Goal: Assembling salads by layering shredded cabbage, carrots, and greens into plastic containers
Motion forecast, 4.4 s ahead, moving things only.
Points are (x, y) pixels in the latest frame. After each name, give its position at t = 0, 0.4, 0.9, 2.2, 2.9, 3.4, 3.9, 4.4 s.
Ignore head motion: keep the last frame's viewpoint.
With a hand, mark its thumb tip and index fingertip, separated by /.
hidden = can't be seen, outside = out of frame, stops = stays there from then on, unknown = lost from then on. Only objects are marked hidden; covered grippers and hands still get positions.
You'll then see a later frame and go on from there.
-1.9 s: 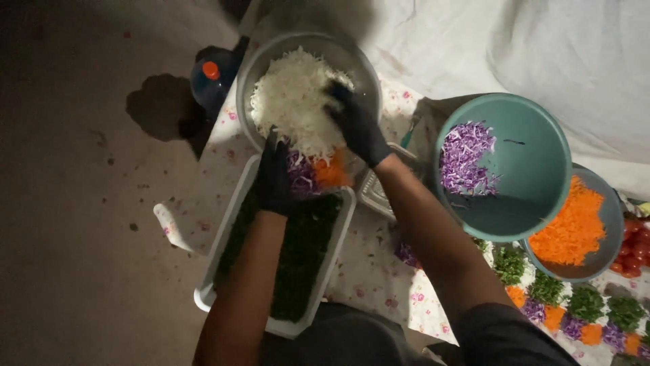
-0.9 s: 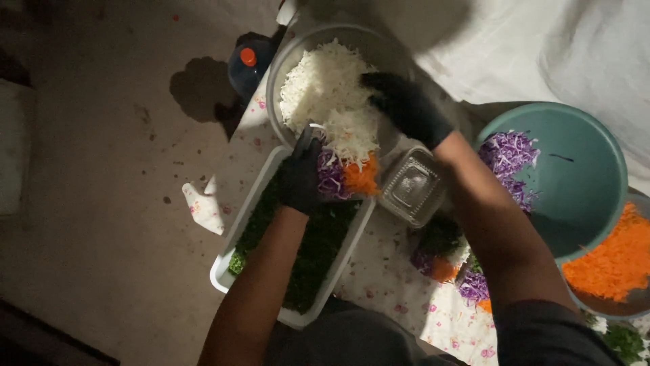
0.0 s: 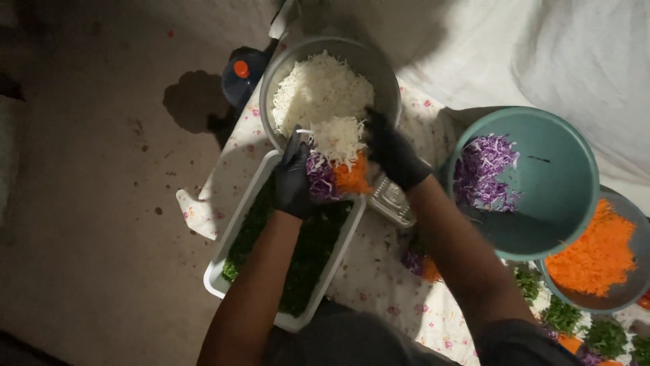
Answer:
clear plastic container of mixed salad: (336, 163) (338, 152) (343, 154) (308, 161) (240, 226) (240, 266) (266, 244) (283, 241)
handful of chopped greens: hidden hidden hidden hidden hidden hidden (305, 200) (278, 199)
left hand: (311, 133)/(304, 128) (310, 130)/(289, 115) (345, 136)/(330, 128) (269, 137)/(289, 136) (197, 213)/(223, 194) (207, 249)/(222, 243) (247, 243)/(249, 224) (259, 218)/(269, 208)
right hand: (368, 127)/(368, 111) (358, 125)/(361, 117) (352, 121)/(360, 119) (336, 124)/(338, 126) (284, 242)/(287, 236) (300, 216)/(303, 199) (315, 205)/(310, 185) (284, 212)/(289, 198)

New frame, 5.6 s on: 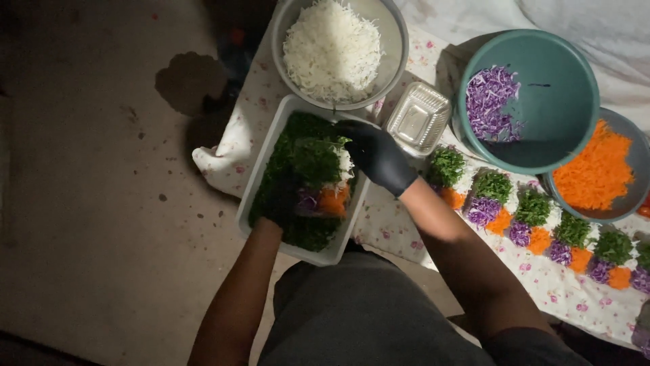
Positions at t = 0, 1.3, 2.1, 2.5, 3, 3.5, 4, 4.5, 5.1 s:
clear plastic container of mixed salad: (321, 177) (323, 183) (326, 179) (336, 182) (339, 185) (344, 190) stops
handful of chopped greens: (316, 161) (317, 163) (319, 157) (332, 164) (340, 164) (347, 166) (353, 167) (347, 169) (345, 180)
left hand: (276, 194)/(277, 184) (286, 208)/(284, 193) (316, 181)/(312, 163) (317, 171)/(312, 171) (345, 206)/(329, 171) (359, 200)/(367, 161) (362, 202)/(361, 154) (340, 174)/(346, 149) (367, 166)/(368, 152)
right hand: (344, 148)/(332, 131) (331, 173)/(333, 167) (373, 145)/(376, 131) (362, 162)/(370, 154) (364, 154)/(363, 149) (372, 156)/(369, 152) (381, 164)/(380, 157) (370, 183)/(371, 158) (374, 173)/(377, 157)

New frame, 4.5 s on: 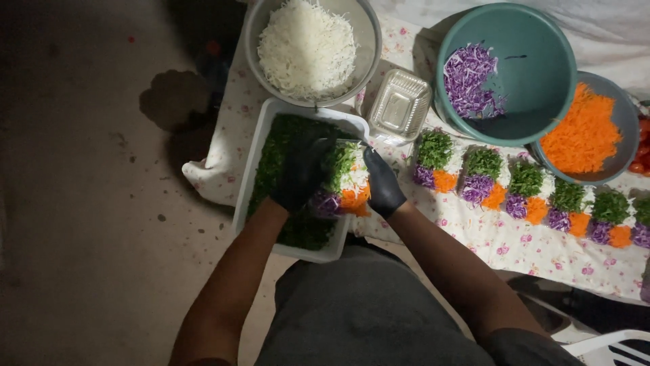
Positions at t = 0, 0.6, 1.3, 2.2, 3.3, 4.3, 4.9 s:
clear plastic container of mixed salad: (342, 179) (342, 183) (337, 175) (324, 164) (342, 188) (593, 282) (606, 284)
handful of chopped greens: (338, 163) (337, 173) (330, 159) (312, 147) (334, 170) (585, 269) (597, 271)
left hand: (330, 168)/(333, 143) (355, 156)/(354, 142) (319, 149)/(321, 147) (283, 172)/(284, 167) (332, 179)/(325, 171) (527, 268)/(520, 252) (620, 266)/(587, 259)
right hand: (363, 173)/(360, 149) (364, 163)/(365, 146) (353, 182)/(361, 149) (336, 212)/(360, 154) (375, 188)/(376, 178) (593, 309)/(620, 285) (634, 286)/(625, 278)

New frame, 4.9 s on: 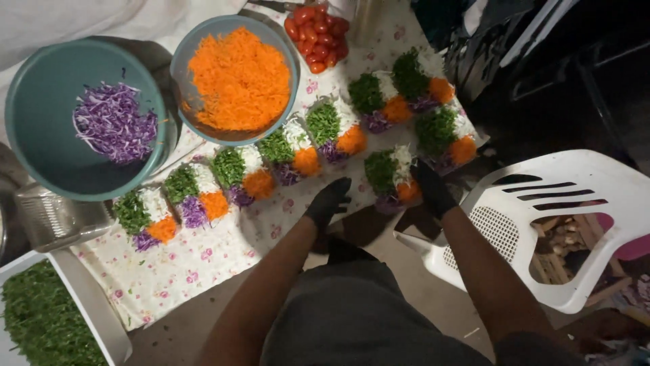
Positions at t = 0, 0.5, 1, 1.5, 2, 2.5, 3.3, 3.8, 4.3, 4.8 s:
clear plastic container of mixed salad: (392, 178) (387, 168) (396, 163) (396, 158) stops
clear ribbed plastic container: hidden hidden hidden hidden hidden hidden (45, 207) (45, 207) (45, 207) (25, 215)
handful of chopped greens: (380, 172) (375, 161) (383, 155) stops
left hand: (347, 179)/(345, 179) (346, 148)/(342, 154) (375, 162)/(382, 172) (322, 203)/(333, 206) (261, 245)/(274, 243) (233, 305)/(222, 312) (79, 235)/(76, 237) (100, 232)/(99, 235) (82, 235)/(84, 234) (26, 236)/(28, 234)
right hand: (406, 166)/(408, 158) (414, 165)/(412, 159) (435, 181)/(425, 179) (403, 212)/(401, 221) (314, 227)/(312, 219) (244, 226)/(245, 219) (166, 233)/(168, 226) (165, 247)/(170, 241) (157, 257)/(160, 250) (166, 262)/(168, 254)

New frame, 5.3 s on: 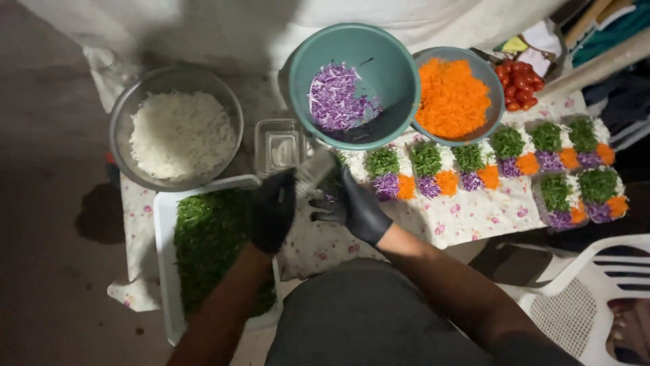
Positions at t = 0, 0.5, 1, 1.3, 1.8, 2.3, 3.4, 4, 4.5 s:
clear ribbed plastic container: (313, 173) (328, 153) (349, 164) (355, 163) (353, 161) (352, 161) (318, 178) (299, 205) (312, 178)
left hand: (294, 176)/(295, 170) (323, 195)/(322, 185) (334, 193)/(335, 180) (336, 192)/(338, 184) (327, 192)/(330, 180) (321, 192)/(325, 180) (304, 190)/(307, 179) (293, 199)/(292, 198) (302, 175)/(284, 167)
right hand: (337, 166)/(317, 172) (328, 168)/(336, 141) (330, 186)/(370, 142) (333, 190)/(376, 145) (331, 187)/(377, 143) (329, 190)/(381, 145) (369, 122)/(375, 94) (318, 110)/(306, 83) (348, 82)/(347, 72)

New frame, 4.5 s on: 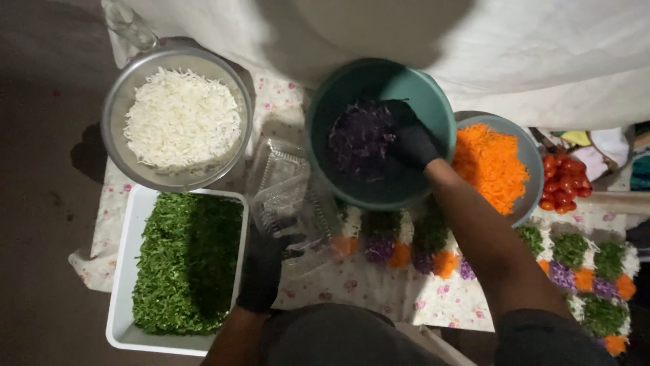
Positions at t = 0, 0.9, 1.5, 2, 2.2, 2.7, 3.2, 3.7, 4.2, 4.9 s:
clear ribbed plastic container: (296, 226) (359, 144) (361, 150) (355, 148) (354, 145) (366, 150) (363, 147) (360, 155) (359, 164) (365, 182)
handful of shredded purple cabbage: hidden (348, 177) (350, 174) (359, 163) (350, 164) (364, 173) (362, 177) (360, 181) (358, 185) (367, 198)
left hand: (285, 224)/(270, 204) (335, 125)/(332, 128) (336, 131)/(335, 131) (337, 126)/(319, 122) (327, 127)/(322, 124) (344, 127)/(342, 134) (339, 130)/(337, 142) (344, 139)/(342, 144) (339, 142)/(349, 146) (339, 169)/(352, 163)
right hand: (373, 126)/(376, 112) (343, 153)/(337, 150) (361, 173)/(362, 164) (372, 149)/(366, 135) (367, 158)/(364, 141) (358, 146)/(356, 135) (373, 159)/(371, 154) (337, 158)/(339, 149) (454, 147)/(463, 135) (453, 181)/(460, 161)

